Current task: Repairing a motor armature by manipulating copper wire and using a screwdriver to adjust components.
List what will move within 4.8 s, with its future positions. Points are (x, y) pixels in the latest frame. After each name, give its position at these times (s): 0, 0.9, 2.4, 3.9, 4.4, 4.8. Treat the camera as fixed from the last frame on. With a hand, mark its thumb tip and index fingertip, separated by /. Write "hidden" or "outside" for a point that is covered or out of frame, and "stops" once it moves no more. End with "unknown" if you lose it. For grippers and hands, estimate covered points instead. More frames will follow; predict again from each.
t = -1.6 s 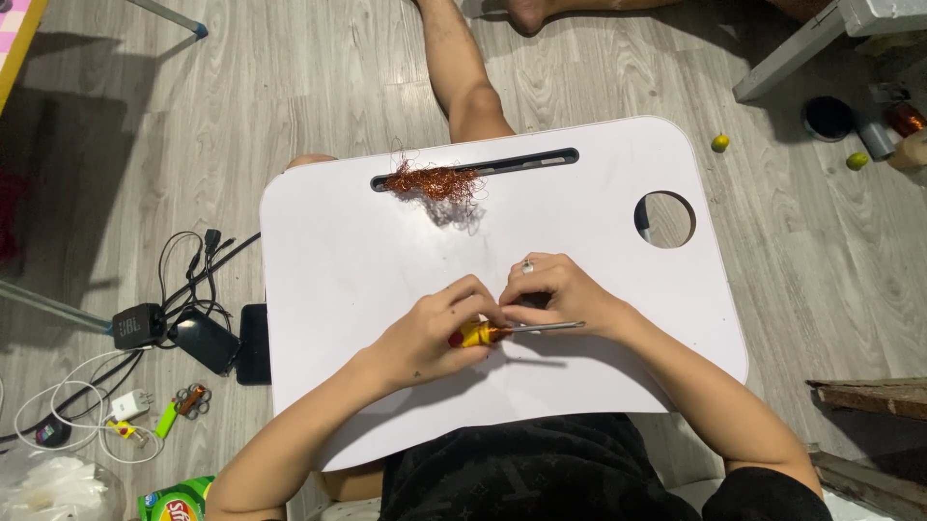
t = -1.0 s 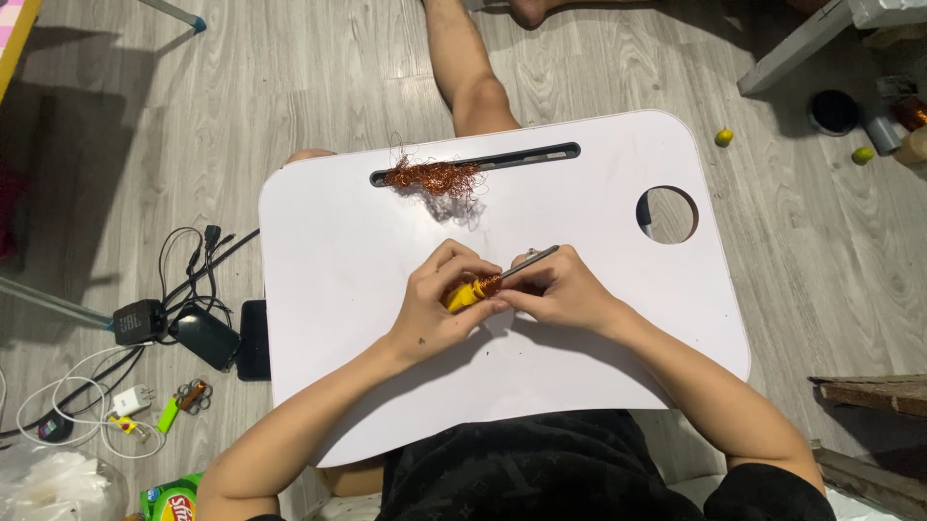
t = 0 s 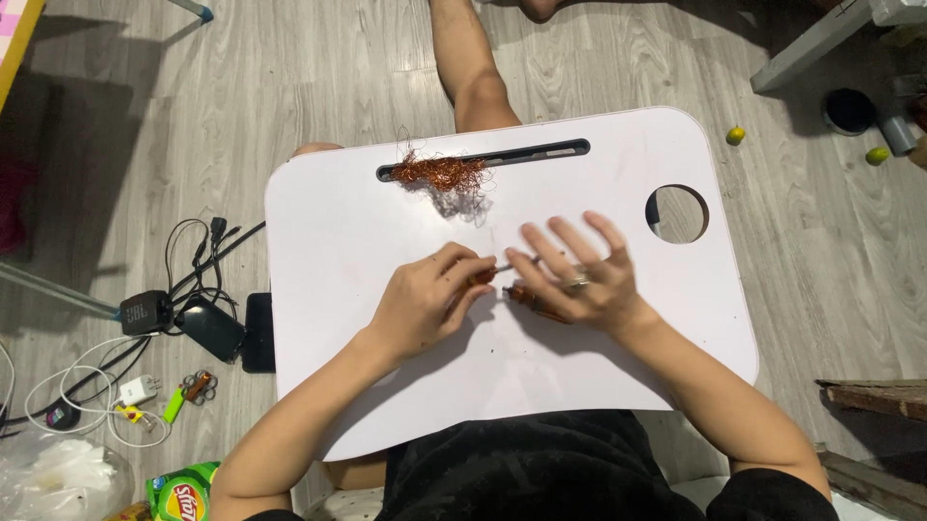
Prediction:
copper-wound motor armature: (542, 304) (529, 305) (516, 306) (514, 304) (502, 291) (501, 285)
left hand: (489, 280)/(490, 263) (493, 294)/(481, 280) (481, 290)/(466, 278) (485, 294)/(467, 277) (482, 277)/(465, 260) (476, 267)/(464, 249)
right hand: (524, 255)/(519, 252) (501, 287)/(527, 285) (500, 286)/(513, 279) (510, 281)/(525, 281) (490, 301)/(499, 230) (488, 294)/(514, 203)

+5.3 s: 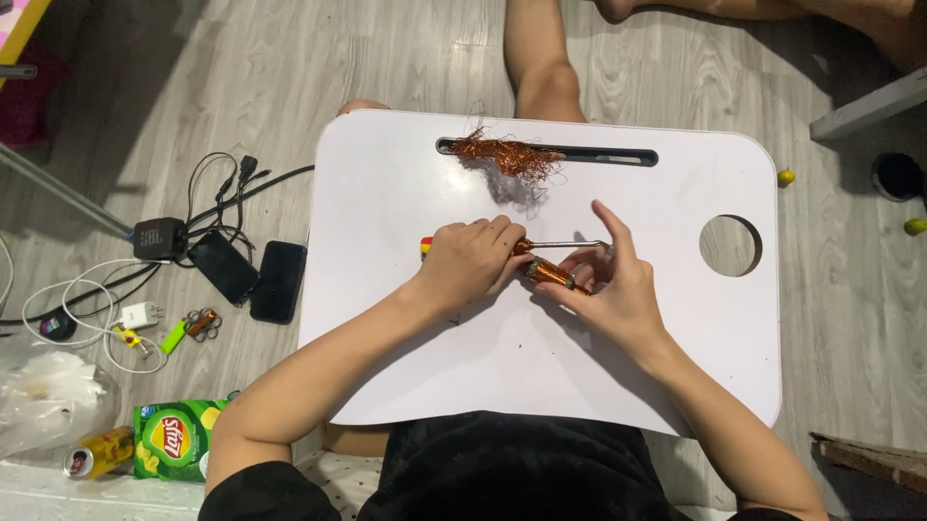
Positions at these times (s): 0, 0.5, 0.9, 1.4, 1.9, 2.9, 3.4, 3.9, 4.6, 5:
yellow and red screwdriver: (520, 245) (513, 245) (515, 245) (522, 264) (528, 275) (650, 245) (606, 256) (570, 271) (520, 269) (519, 264)
copper-wound motor armature: (556, 276) (561, 276) (572, 277) (573, 302) (575, 302) hidden hidden (608, 310) (581, 306) (581, 286)
left hand: (530, 255)/(518, 234) (527, 249)/(517, 246) (526, 251)/(516, 243) (537, 269)/(538, 261) (545, 290)/(550, 264) (729, 282)/(737, 260) (680, 283)/(693, 262) (564, 290)/(584, 270) (540, 284)/(537, 265) (540, 278)/(536, 258)
right hand: (540, 289)/(598, 202) (548, 286)/(578, 224) (554, 285)/(563, 252) (541, 290)/(540, 280) (544, 289)/(546, 292) (690, 278)/(711, 273) (667, 284)/(678, 275) (631, 322)/(629, 316) (549, 304)/(552, 284) (567, 299)/(541, 283)

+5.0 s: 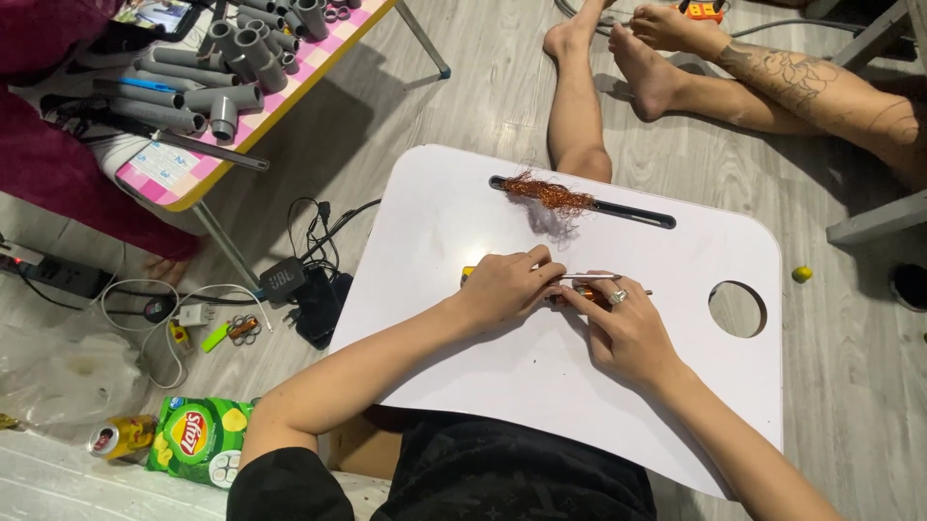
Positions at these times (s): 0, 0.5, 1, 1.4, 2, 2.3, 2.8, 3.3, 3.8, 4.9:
yellow and red screwdriver: (542, 274) (540, 259) (534, 250) (536, 257) (536, 256) (535, 247) (534, 250) (531, 247) (532, 246) (514, 241)
copper-wound motor armature: (597, 294) (593, 313) (593, 319) (592, 320) (588, 322) (586, 314) (579, 315) (582, 316) (584, 314) (536, 314)
left hand: (560, 287)/(557, 271) (550, 264)/(548, 255) (543, 257)/(543, 245) (544, 262)/(542, 251) (544, 261)/(540, 251) (544, 252)/(538, 242) (542, 255)/(537, 247) (542, 254)/(538, 243) (542, 254)/(538, 242) (518, 246)/(516, 232)
right hand: (583, 308)/(561, 289) (556, 323)/(557, 329) (557, 329)/(556, 337) (553, 330)/(555, 338) (552, 327)/(553, 331) (662, 278)/(651, 289) (549, 327)/(535, 296) (554, 325)/(533, 321) (558, 321)/(534, 315) (526, 317)/(508, 292)

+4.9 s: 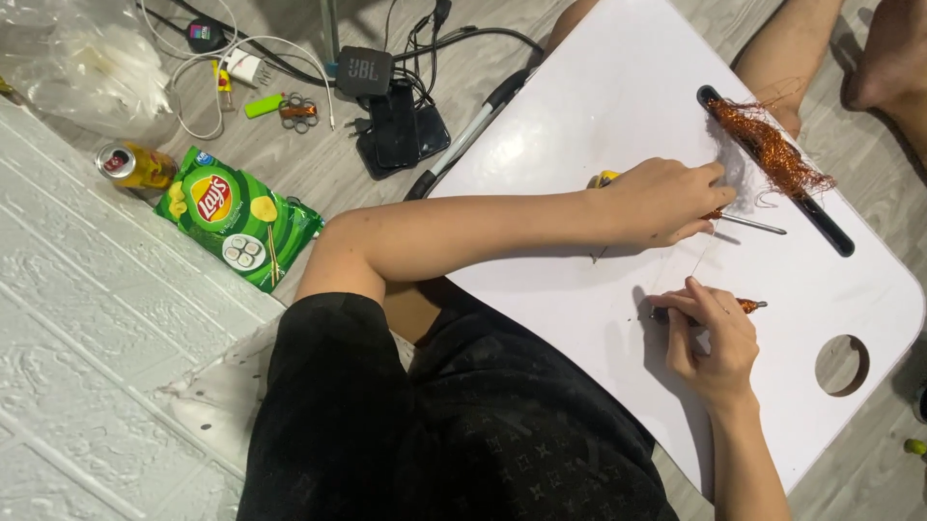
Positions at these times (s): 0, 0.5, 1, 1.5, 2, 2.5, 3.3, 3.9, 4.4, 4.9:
yellow and red screwdriver: (704, 211) (690, 204) (703, 224) (731, 252) (727, 368) (719, 363) (748, 329) (789, 317) (814, 348) (760, 384)
copper-wound motor armature: (705, 311) (699, 307) (725, 327) (814, 341) (831, 354) (867, 390) outside (870, 406) (861, 395) outside
left hand: (706, 219)/(713, 203) (690, 214)/(700, 191) (717, 241)/(720, 219) (735, 275)/(759, 249) (726, 392)/(742, 364) (710, 383)/(757, 323) (739, 349)/(752, 336) (794, 340)/(798, 327) (809, 362)/(829, 354) (754, 408)/(777, 395)
right hand: (679, 306)/(690, 272) (671, 294)/(698, 257) (703, 302)/(740, 272) (755, 323)/(731, 321) (753, 329)/(754, 337) (787, 331)/(802, 370) (829, 371)/(838, 412) (807, 358)/(788, 360) (793, 365)/(784, 363) (762, 378)/(821, 402)

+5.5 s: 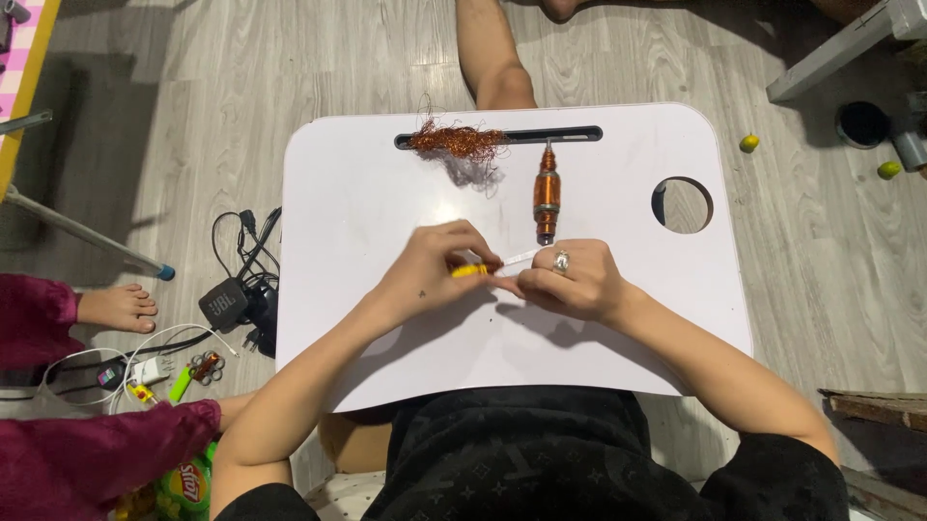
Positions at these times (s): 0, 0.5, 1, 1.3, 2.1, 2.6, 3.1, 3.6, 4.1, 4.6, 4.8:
yellow and red screwdriver: (479, 269) (483, 265) (487, 313) (476, 311) (466, 292) (474, 286) (475, 287) (475, 285) (476, 284) (493, 271) (484, 243)
copper-wound motor armature: (546, 194) (546, 194) (548, 200) (543, 212) (545, 202) (538, 206) (541, 206) (542, 202) (547, 200) (565, 203) (566, 209)
left hand: (496, 283)/(495, 262) (492, 285)/(497, 248) (485, 330)/(498, 273) (479, 327)/(495, 306) (469, 290)/(478, 279) (479, 272)/(483, 267) (479, 275)/(485, 269) (479, 272)/(489, 266) (481, 270)/(490, 263) (496, 286)/(492, 268) (484, 261)/(487, 226)
right hand: (514, 284)/(524, 284) (518, 263)/(504, 268) (505, 285)/(534, 284) (495, 289)/(525, 288) (505, 268)/(502, 273) (500, 250)/(494, 254) (505, 249)/(494, 252) (508, 242)/(498, 248) (508, 241)/(499, 246) (516, 247)/(530, 249) (511, 248)/(522, 251)

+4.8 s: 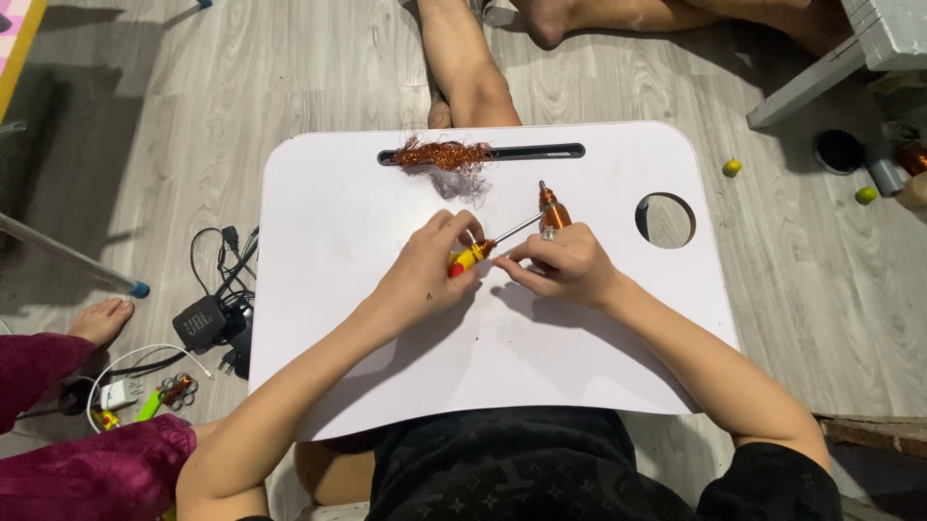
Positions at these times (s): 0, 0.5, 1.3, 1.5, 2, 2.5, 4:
yellow and red screwdriver: (477, 252) (478, 238) (463, 276) (465, 257) (459, 226) (473, 274) (464, 298)
copper-wound motor armature: (555, 219) (548, 219) (551, 239) (554, 245) (547, 242) hidden (497, 250)
left hand: (476, 269)/(480, 236) (475, 247)/(482, 223) (450, 287)/(472, 253) (438, 266)/(457, 260) (443, 236)/(460, 233) (464, 290)/(478, 270) (450, 315)/(472, 289)
right hand: (503, 256)/(513, 259) (503, 248)/(496, 252) (488, 292)/(499, 291) (497, 273)/(484, 272) (493, 275)/(469, 257) (520, 267)/(506, 244) (486, 275)/(519, 279)

